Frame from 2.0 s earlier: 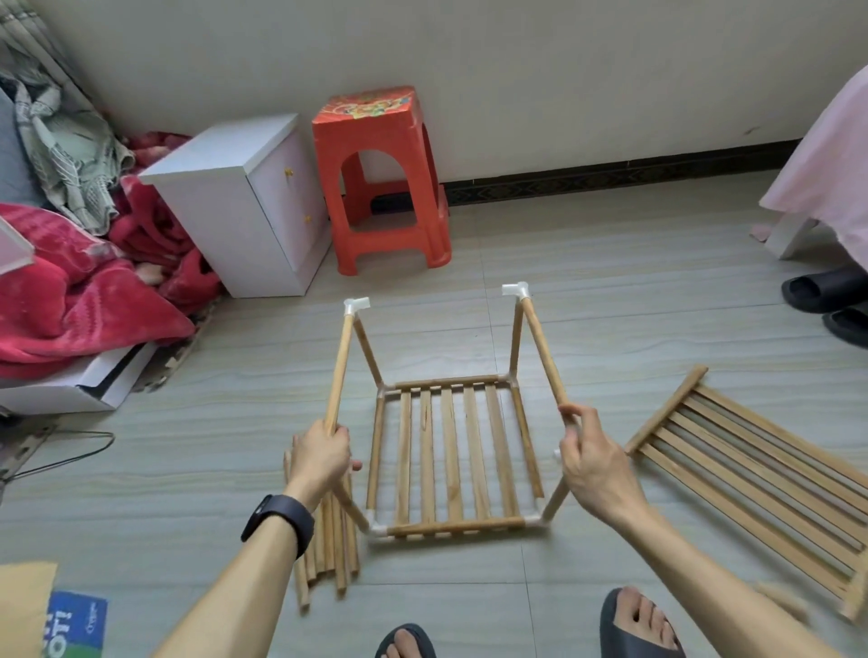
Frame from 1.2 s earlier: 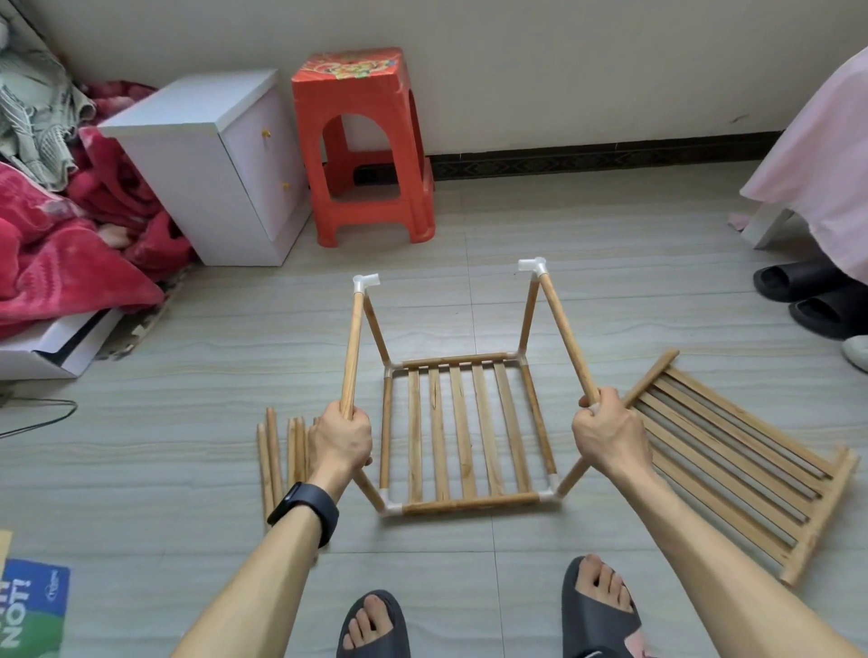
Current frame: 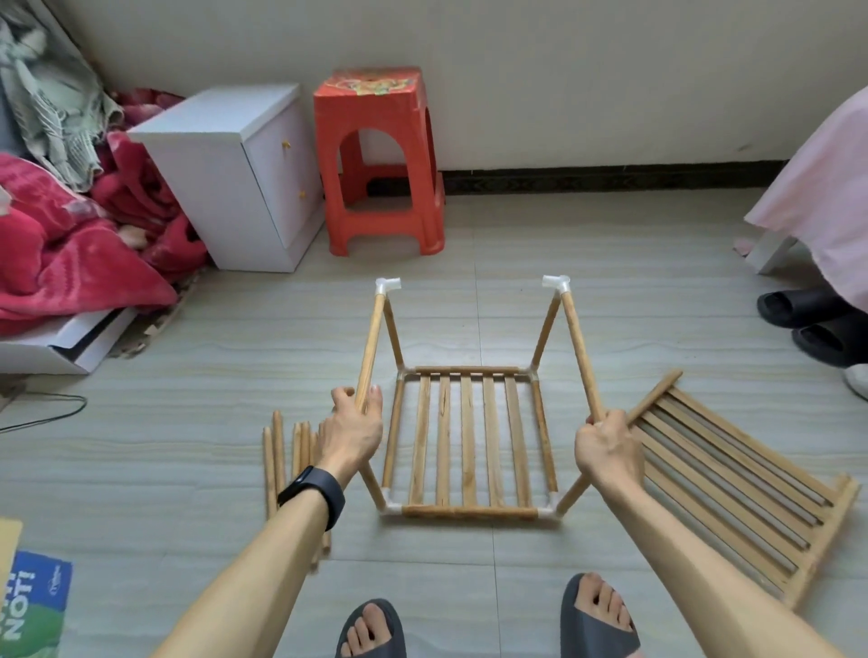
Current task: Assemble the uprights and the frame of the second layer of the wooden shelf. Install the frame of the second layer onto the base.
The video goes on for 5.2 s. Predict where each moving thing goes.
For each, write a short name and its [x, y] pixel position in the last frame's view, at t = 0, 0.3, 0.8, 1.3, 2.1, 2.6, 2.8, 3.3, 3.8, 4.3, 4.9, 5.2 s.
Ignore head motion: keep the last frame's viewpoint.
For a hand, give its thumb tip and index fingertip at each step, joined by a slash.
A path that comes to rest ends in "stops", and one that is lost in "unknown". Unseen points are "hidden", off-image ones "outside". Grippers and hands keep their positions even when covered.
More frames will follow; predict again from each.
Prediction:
wooden shelf frame with white connectors: [469, 414] [481, 403] [473, 401] [472, 384] [488, 383] [482, 428] [474, 445] stops
slatted wooden shelf panel: [735, 482] [735, 482] [735, 482] [735, 482] [745, 449] [772, 332] [684, 310] [530, 295] [446, 311] [501, 327] [480, 341] [493, 344]
left hand: [373, 385]/[354, 391] [366, 401]/[354, 374] [373, 389]/[358, 389] [524, 398]/[502, 378] [564, 413]/[555, 412] [515, 484]/[516, 458] [465, 343]/[477, 363] [348, 317]/[371, 357] [296, 319]/[314, 356] [350, 342]/[379, 367] [341, 405]/[383, 422] [350, 407]/[387, 426]
right hand: [596, 425]/[597, 424] [574, 437]/[581, 434] [571, 422]/[576, 422] [535, 458]/[526, 474] [721, 456]/[709, 452] [709, 352]/[689, 351] [630, 357]/[605, 356] [520, 365]/[505, 366] [645, 334]/[618, 362] [625, 361]/[618, 392] [588, 368]/[588, 405] [596, 374]/[596, 408]

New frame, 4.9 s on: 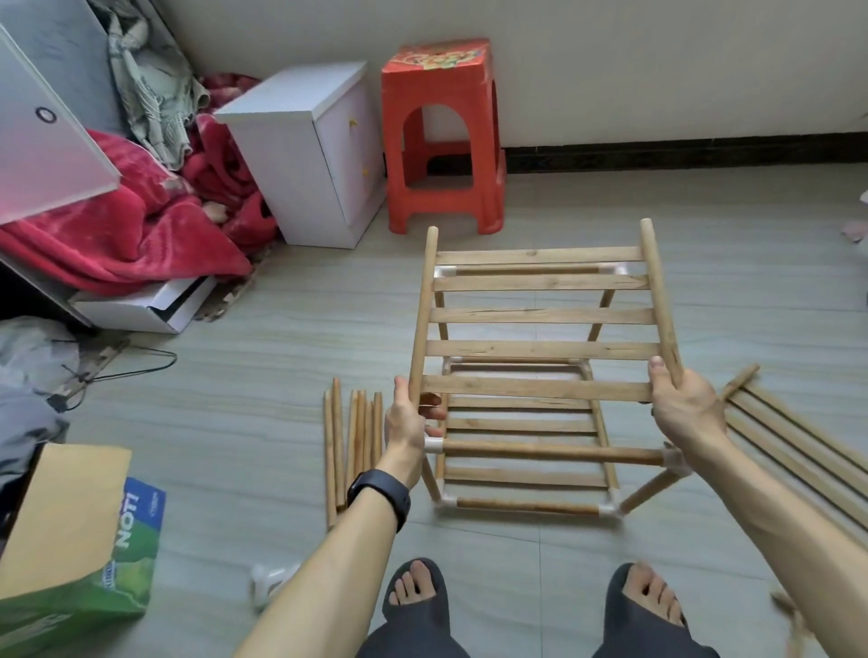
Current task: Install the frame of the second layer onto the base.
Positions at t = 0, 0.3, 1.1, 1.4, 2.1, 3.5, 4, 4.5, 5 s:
wooden shelf frame with white connectors: [522, 421] [522, 421] [529, 418] [532, 419] [532, 431] [531, 421] [506, 390] [512, 379] [515, 383]
slatted wooden shelf panel: [542, 317] [556, 321] [549, 330] [550, 338] [553, 353] [558, 342] [542, 341] [550, 343] [546, 351]
left hand: [399, 374]/[438, 395] [408, 377]/[441, 398] [425, 369]/[425, 386] [423, 368]/[425, 389] [422, 381]/[425, 399] [428, 369]/[415, 383] [585, 465]/[548, 457] [557, 464]/[535, 462] [556, 462]/[532, 459]
right hand: [656, 355]/[653, 393] [665, 362]/[662, 397] [651, 357]/[644, 390] [665, 364]/[639, 397] [666, 396]/[654, 419] [663, 387]/[645, 398] [576, 412]/[571, 418] [553, 427]/[563, 429] [549, 435]/[555, 435]

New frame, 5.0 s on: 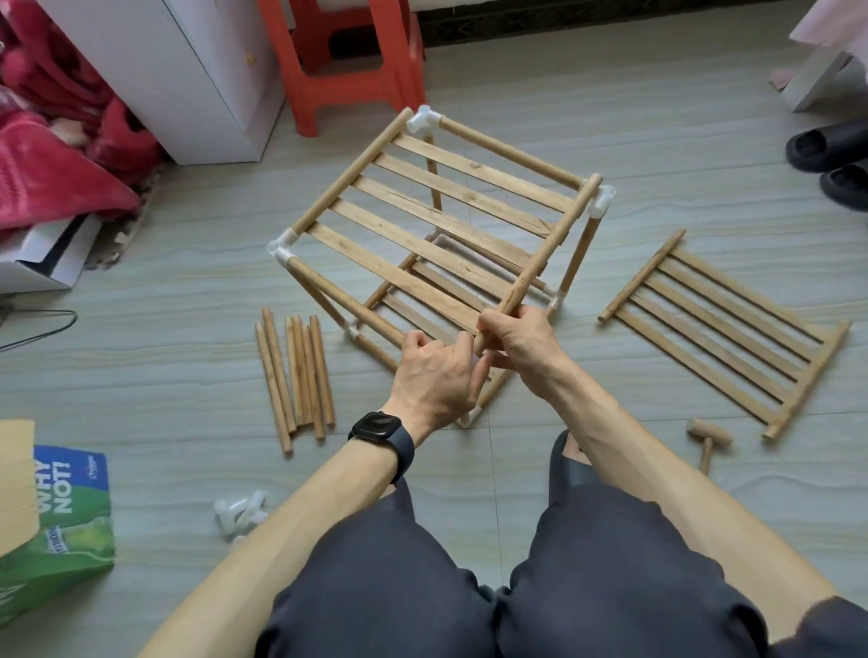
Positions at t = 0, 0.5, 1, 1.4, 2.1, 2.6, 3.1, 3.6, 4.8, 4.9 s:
wooden shelf frame with white connectors: [441, 278] [454, 278] [464, 279] [460, 264] [460, 266] [459, 263] [457, 261] [454, 261] [436, 286] [449, 283]
slatted wooden shelf panel: [445, 224] [453, 222] [464, 225] [468, 224] [451, 204] [449, 211] [451, 211] [450, 213] [433, 241] [447, 236]
left hand: [486, 349]/[464, 351] [479, 355]/[460, 356] [484, 348]/[463, 348] [481, 362]/[468, 300] [408, 307]/[407, 271] [402, 312]/[401, 294] [392, 313]/[384, 290] [387, 316]/[384, 298] [350, 320]/[321, 288] [372, 311]/[335, 274]
right hand: [477, 324]/[483, 324] [480, 326]/[485, 328] [479, 333]/[483, 335] [530, 307]/[534, 313] [516, 300]/[509, 260] [521, 297]/[519, 275] [515, 297]/[509, 274] [515, 299]/[513, 280] [432, 345]/[442, 310] [427, 345]/[428, 293]

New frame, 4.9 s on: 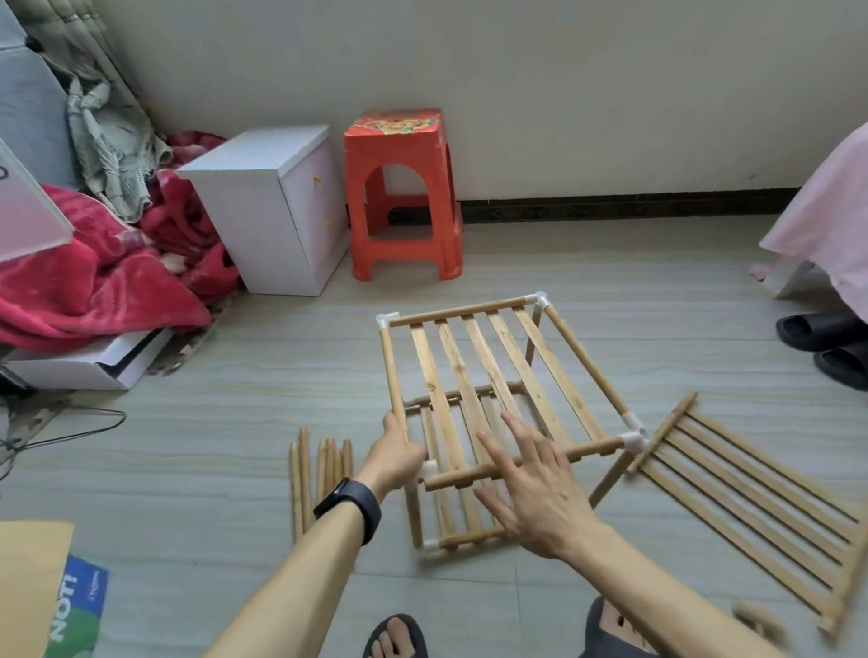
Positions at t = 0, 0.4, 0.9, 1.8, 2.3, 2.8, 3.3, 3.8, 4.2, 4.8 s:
wooden shelf frame with white connectors: [495, 427] [534, 402] [536, 396] [544, 390] [537, 392] [537, 393] [540, 390] [544, 389] [545, 389] [542, 402]
slatted wooden shelf panel: [495, 387] [536, 366] [537, 361] [546, 358] [543, 360] [544, 361] [548, 357] [551, 357] [551, 357] [553, 366]
left hand: [422, 446]/[391, 408] [477, 460]/[464, 430] [483, 480]/[463, 465] [459, 392]/[467, 401] [446, 388]/[460, 393] [437, 383]/[450, 389] [443, 389]/[457, 397] [443, 393]/[454, 407] [447, 395]/[454, 413] [428, 399]/[427, 406]
right hand: [476, 486]/[476, 435] [480, 460]/[486, 460] [486, 454]/[489, 450] [464, 447]/[489, 451] [458, 449]/[474, 450] [461, 449]/[477, 449] [462, 446]/[477, 445] [473, 443]/[480, 438] [479, 448]/[478, 430] [573, 434]/[586, 467]

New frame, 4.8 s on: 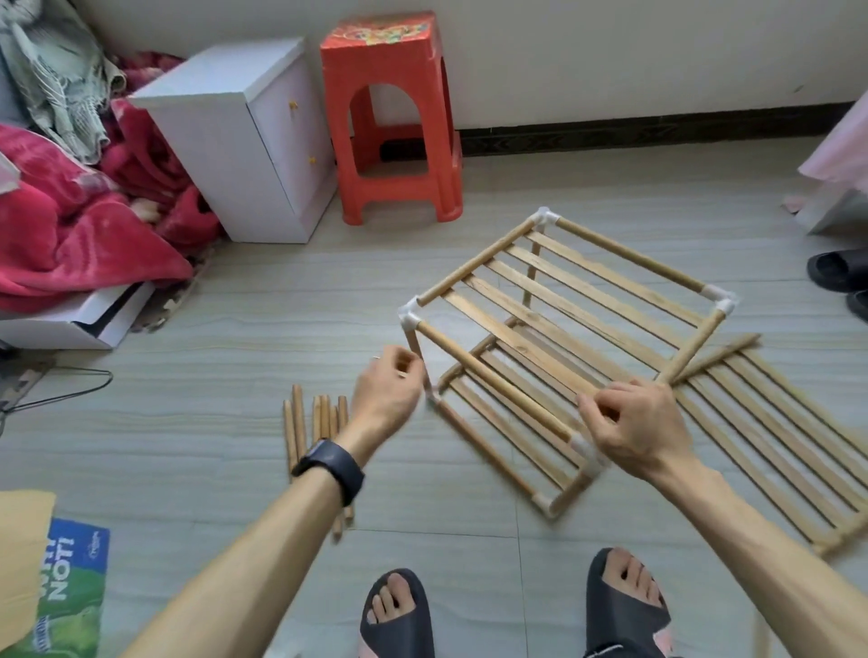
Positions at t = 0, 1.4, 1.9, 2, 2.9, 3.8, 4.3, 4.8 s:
wooden shelf frame with white connectors: [549, 360] [535, 371] [534, 361] [533, 360] [510, 338] [494, 342] [514, 336] [511, 341]
slatted wooden shelf panel: [563, 319] [541, 326] [537, 317] [532, 315] [505, 300] [499, 305] [518, 300] [505, 308]
left hand: [420, 358]/[419, 366] [397, 390]/[422, 404] [415, 353]/[422, 383] [414, 356]/[422, 387] [418, 368]/[433, 397] [484, 405]/[467, 410] [575, 433]/[553, 412] [576, 419]/[557, 415]
right hand: [583, 396]/[596, 431] [501, 462]/[515, 416] [485, 434]/[489, 355] [488, 434]/[489, 359] [447, 438]/[444, 357] [564, 425]/[535, 377] [582, 431]/[576, 409] [590, 422]/[583, 412]

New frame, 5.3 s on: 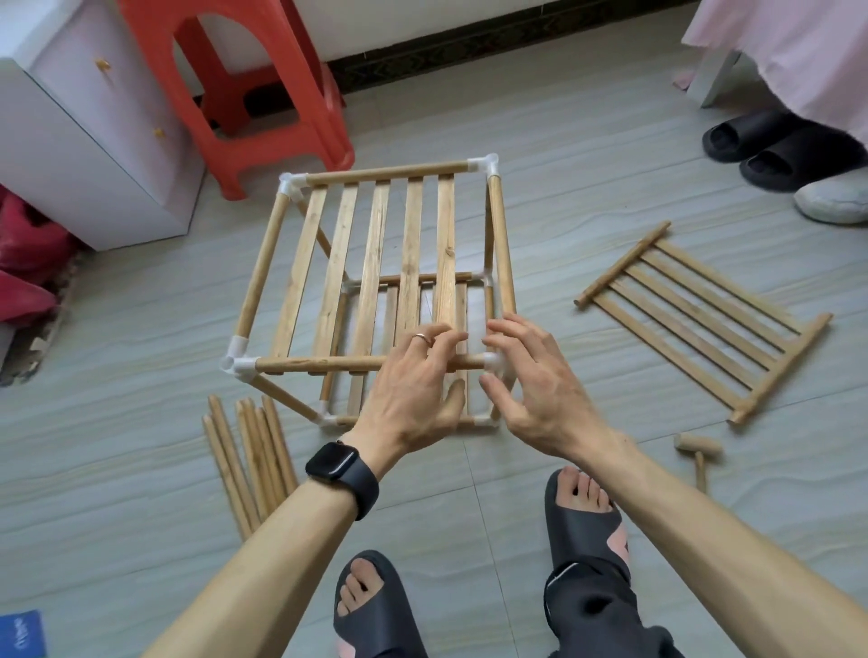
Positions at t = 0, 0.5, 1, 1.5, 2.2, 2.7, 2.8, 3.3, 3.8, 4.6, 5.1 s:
wooden shelf frame with white connectors: [387, 301] [389, 336] [395, 329] [393, 323] [396, 315] [402, 333] [404, 344] [392, 337] [402, 329] [410, 319] [404, 313]
slatted wooden shelf panel: [376, 266] [375, 298] [379, 281] [378, 277] [382, 269] [392, 288] [402, 296] [384, 299] [386, 289] [399, 274] [396, 272]
left hand: [462, 380]/[458, 334] [462, 388]/[379, 331] [374, 410]/[360, 354] [354, 388]/[351, 357] [336, 392]/[325, 369] [292, 395]/[296, 326] [257, 387]/[253, 317] [270, 331]/[253, 322] [466, 365]/[405, 346] [352, 394]/[346, 372] [320, 386]/[318, 358]
right hand: [485, 371]/[486, 335] [423, 495]/[417, 497] [491, 371]/[462, 303] [475, 352]/[466, 319] [488, 333]/[475, 311] [459, 402]/[467, 352] [423, 426]/[460, 369] [535, 294]/[557, 291] [494, 342]/[488, 340] [498, 350]/[493, 332] [450, 377]/[446, 331]

